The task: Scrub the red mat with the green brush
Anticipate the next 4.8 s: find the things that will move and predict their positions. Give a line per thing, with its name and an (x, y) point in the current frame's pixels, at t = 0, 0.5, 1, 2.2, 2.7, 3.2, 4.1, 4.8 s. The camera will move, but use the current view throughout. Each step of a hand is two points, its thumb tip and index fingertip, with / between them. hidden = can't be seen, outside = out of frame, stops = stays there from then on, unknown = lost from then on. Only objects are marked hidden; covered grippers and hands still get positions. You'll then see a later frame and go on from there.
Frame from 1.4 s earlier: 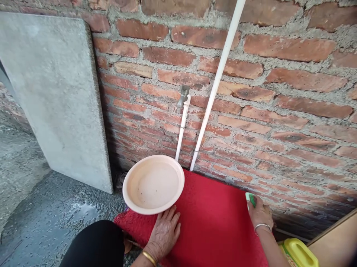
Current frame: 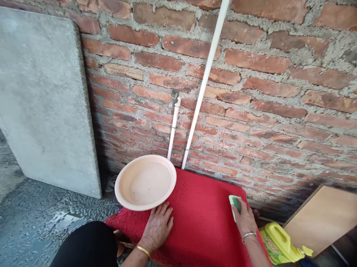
green and white scrub brush: (235, 205) (182, 196) (256, 228) hidden (256, 245) (250, 239) (210, 214) (186, 222)
left hand: (168, 216)/(172, 209) (167, 215)/(171, 209) (167, 215)/(170, 209) (166, 215)/(169, 209) (166, 215)/(169, 209) (168, 215)/(172, 209) (162, 220)/(165, 219) (147, 218)/(152, 211)
right hand: (234, 204)/(237, 199) (182, 202)/(181, 192) (254, 227)/(259, 223) unknown

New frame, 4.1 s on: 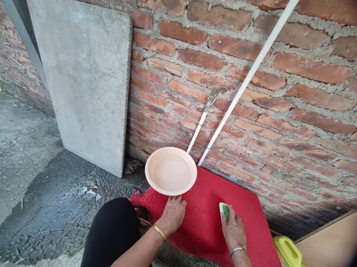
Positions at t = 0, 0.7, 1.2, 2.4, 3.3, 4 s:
green and white scrub brush: (225, 213) (203, 215) (204, 217) (201, 197) (234, 220) (237, 232)
left hand: (182, 208)/(184, 207) (169, 204)/(172, 198) (169, 202)/(171, 198) (167, 204)/(171, 197) (172, 206)/(172, 202) (176, 207)/(177, 203)
right hand: (224, 212)/(228, 207) (202, 217)/(203, 207) (203, 219)/(203, 210) (200, 200)/(201, 192) (233, 219)/(239, 213) (236, 233)/(239, 224)

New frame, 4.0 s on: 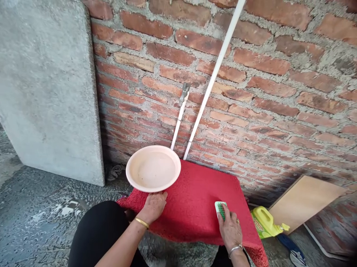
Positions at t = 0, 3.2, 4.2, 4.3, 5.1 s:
green and white scrub brush: (221, 211) (222, 220) (234, 208) (214, 199) (236, 200)
left hand: (163, 202)/(165, 198) (184, 223)/(186, 203) (183, 221)/(185, 204) (183, 212)/(185, 203) (174, 200)/(175, 192)
right hand: (220, 212)/(222, 204) (247, 214)/(246, 210) (230, 207)/(238, 200) (213, 201)/(217, 192) (233, 199)/(236, 194)

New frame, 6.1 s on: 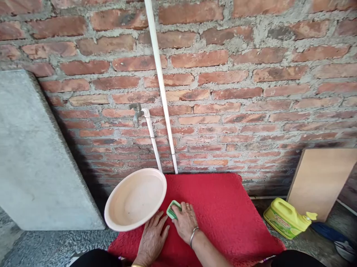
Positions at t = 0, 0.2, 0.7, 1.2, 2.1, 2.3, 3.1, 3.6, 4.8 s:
green and white scrub brush: (175, 211) (191, 200) (223, 194) (196, 193) (176, 196) (201, 187) (240, 189) (176, 199) (198, 198)
right hand: (176, 219)/(173, 206) (191, 208)/(189, 196) (221, 196)/(223, 189) (196, 198)/(196, 189) (177, 200)/(176, 192) (200, 190)/(201, 183) (237, 187)/(243, 184) (176, 203)/(176, 194) (197, 201)/(198, 192)

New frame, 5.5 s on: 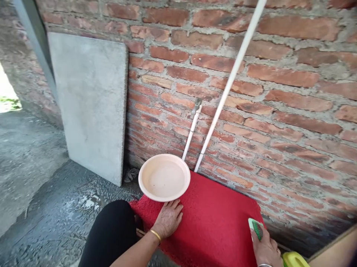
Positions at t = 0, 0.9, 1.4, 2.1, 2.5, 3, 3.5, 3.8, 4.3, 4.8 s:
green and white scrub brush: (256, 230) (203, 189) (238, 206) (193, 180) (210, 185) (252, 208) (190, 192) (209, 197) (255, 227) (212, 209)
right hand: (254, 227)/(261, 224) (202, 190)/(204, 185) (238, 206)/(242, 202) (193, 181)/(195, 176) (209, 186)/(212, 182) (250, 205)/(257, 206) (191, 193)/(192, 187) (208, 200)/(210, 194) (254, 225)/(259, 222) (212, 211)/(214, 205)

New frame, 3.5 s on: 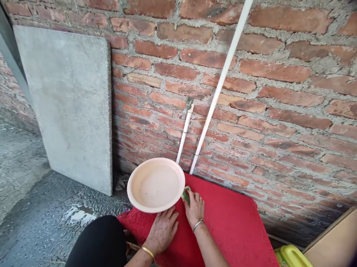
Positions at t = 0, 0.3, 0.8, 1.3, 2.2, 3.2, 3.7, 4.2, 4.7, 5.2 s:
green and white scrub brush: (187, 196) (206, 200) (254, 226) (210, 213) (248, 234) (217, 234) (237, 232) (204, 232) (226, 230) (216, 227)
left hand: (176, 221)/(179, 214) (174, 221)/(178, 213) (173, 221)/(178, 214) (175, 219)/(178, 211) (173, 217)/(177, 210) (170, 216)/(173, 213) stops
right hand: (187, 197)/(188, 191) (206, 203)/(208, 196) (253, 225)/(258, 221) (210, 215)/(212, 208) (247, 235)/(251, 228) (217, 239)/(217, 227) (236, 236)/(237, 227) (204, 238)/(203, 225) (226, 233)/(226, 224) (216, 232)/(215, 221)

